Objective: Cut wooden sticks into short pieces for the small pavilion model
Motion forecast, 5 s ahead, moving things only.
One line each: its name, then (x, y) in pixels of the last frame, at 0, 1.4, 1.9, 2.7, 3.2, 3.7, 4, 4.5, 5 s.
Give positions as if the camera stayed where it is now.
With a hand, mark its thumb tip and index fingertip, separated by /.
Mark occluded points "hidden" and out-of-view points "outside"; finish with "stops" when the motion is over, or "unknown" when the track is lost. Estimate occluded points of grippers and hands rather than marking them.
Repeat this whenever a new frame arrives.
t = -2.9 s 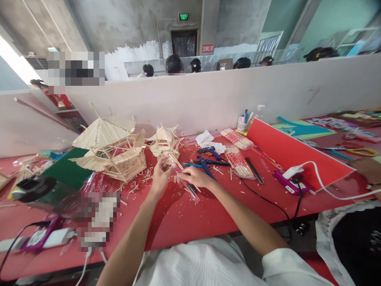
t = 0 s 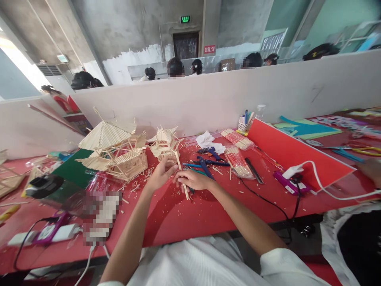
long wooden stick: (182, 175) hidden (166, 186) (188, 182) (188, 182) (186, 183) (189, 182) (190, 180) (189, 178)
long wooden stick: (182, 175) (170, 185) (169, 188) stops
right hand: (177, 180)/(176, 184) (167, 189)/(166, 186) (175, 174)/(173, 173) (181, 173)/(177, 163) (183, 172)/(179, 162) (177, 169)/(179, 168) stops

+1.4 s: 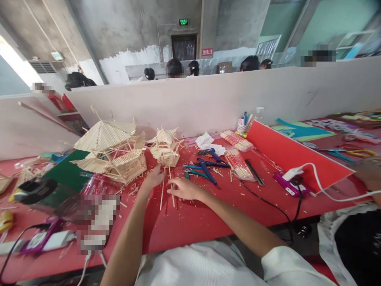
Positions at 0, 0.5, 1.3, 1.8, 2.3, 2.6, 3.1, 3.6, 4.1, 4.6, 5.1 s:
long wooden stick: hidden (166, 189) (189, 185) (189, 184) (187, 185) (191, 185) (191, 182) (190, 180) (194, 182) stops
right hand: (168, 192)/(166, 189) (176, 177)/(174, 175) (182, 175)/(177, 164) (183, 175)/(179, 164) (178, 171)/(179, 170) (179, 171)/(179, 173) (179, 172)/(178, 173) (179, 172)/(178, 172) (179, 171)/(180, 175) stops

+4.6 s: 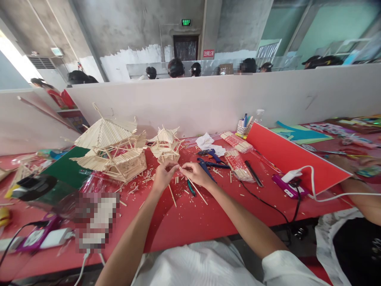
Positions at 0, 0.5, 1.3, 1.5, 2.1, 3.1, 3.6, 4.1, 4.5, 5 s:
long wooden stick: (192, 184) (193, 183) (194, 181) (194, 181) (191, 166) (195, 157) (192, 154) (193, 152) (189, 153) (188, 153)
left hand: (179, 166)/(177, 166) (180, 166)/(178, 166) (182, 177)/(181, 178) (181, 177)/(180, 181) (172, 166)/(171, 167) (183, 170)/(184, 166) (182, 170)/(184, 166) (183, 169)/(184, 167) (187, 175)/(182, 171) (187, 175)/(181, 172)
right hand: (179, 170)/(181, 174) (179, 170)/(181, 174) (179, 179)/(182, 182) (179, 179)/(181, 182) (176, 188)/(178, 191) (185, 165)/(185, 163) (184, 165)/(186, 161) (183, 167)/(184, 163) (181, 171)/(182, 169) (182, 171)/(182, 168)

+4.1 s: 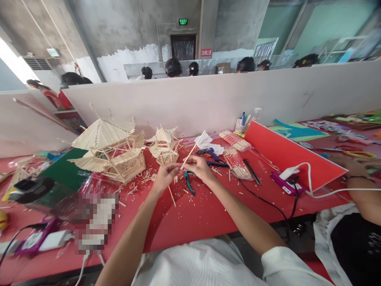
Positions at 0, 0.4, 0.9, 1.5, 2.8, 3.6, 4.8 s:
long wooden stick: (191, 152) (188, 152) (187, 153) (185, 153) stops
blue-handled cutters: (210, 164) (210, 164) (210, 164) (210, 164) (199, 168) (189, 170) (186, 171)
left hand: (182, 168)/(183, 166) (186, 174)/(181, 171) (186, 175)/(180, 172) (185, 175)/(181, 174) (183, 174)/(177, 170) (184, 175)/(174, 168) (182, 175)/(174, 168)
right hand: (182, 166)/(183, 162) (180, 171)/(181, 168) (181, 170)/(181, 168) (183, 167)/(183, 164) (201, 169)/(197, 165) (193, 174)/(188, 172) (188, 174)/(194, 175)

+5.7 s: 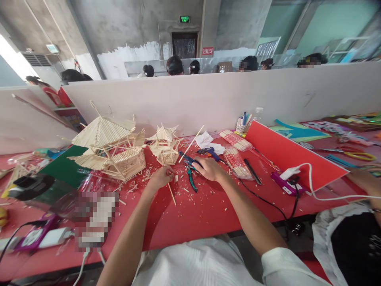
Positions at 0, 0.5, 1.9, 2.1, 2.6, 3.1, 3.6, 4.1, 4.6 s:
long wooden stick: (191, 145) (190, 145) (188, 146) (188, 146) (188, 147) (188, 147) (188, 146) (187, 147) (183, 150)
blue-handled cutters: (192, 160) (191, 161) (190, 162) (190, 162) (190, 162) (190, 162) (190, 162) (189, 163) (186, 170)
left hand: (172, 177)/(173, 175) (172, 180)/(175, 175) (176, 181)/(180, 180) (177, 181)/(180, 179) (182, 181)/(188, 185) (186, 189)/(190, 192) (180, 192)/(187, 190) (160, 172)/(164, 168) (177, 173)/(183, 165)
right hand: (192, 163)/(194, 167) (192, 164)/(194, 167) (191, 166)/(192, 167) (191, 166)/(192, 166) (191, 165)/(192, 166) (191, 166)/(192, 166) (191, 166)/(193, 168) (191, 167)/(193, 169) (186, 174)/(192, 174)

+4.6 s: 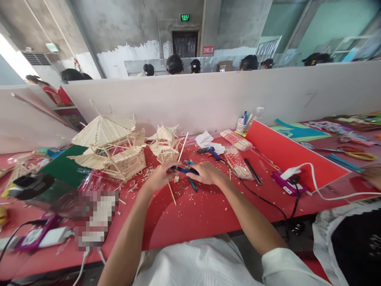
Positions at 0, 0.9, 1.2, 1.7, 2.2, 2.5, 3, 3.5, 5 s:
long wooden stick: (183, 149) (182, 150) (181, 150) (181, 150) (192, 162) (185, 159) stops
blue-handled cutters: (186, 170) (184, 171) (184, 171) (184, 171) (190, 169) (193, 165) (199, 164) (203, 166) (203, 166)
left hand: (178, 172)/(183, 165) (175, 172)/(181, 166) (175, 172)/(181, 166) (174, 172)/(181, 166) (176, 173)/(181, 170) (172, 172)/(178, 168) (171, 177)/(177, 175) (173, 180)/(179, 176) (174, 182)/(178, 180)
right hand: (187, 174)/(192, 173) (184, 174)/(190, 174) (183, 174)/(190, 174) (183, 174)/(189, 173) (188, 172)/(195, 171) (193, 170)/(199, 166) (201, 165)/(208, 161) (199, 163)/(201, 159) (181, 180)/(180, 175)

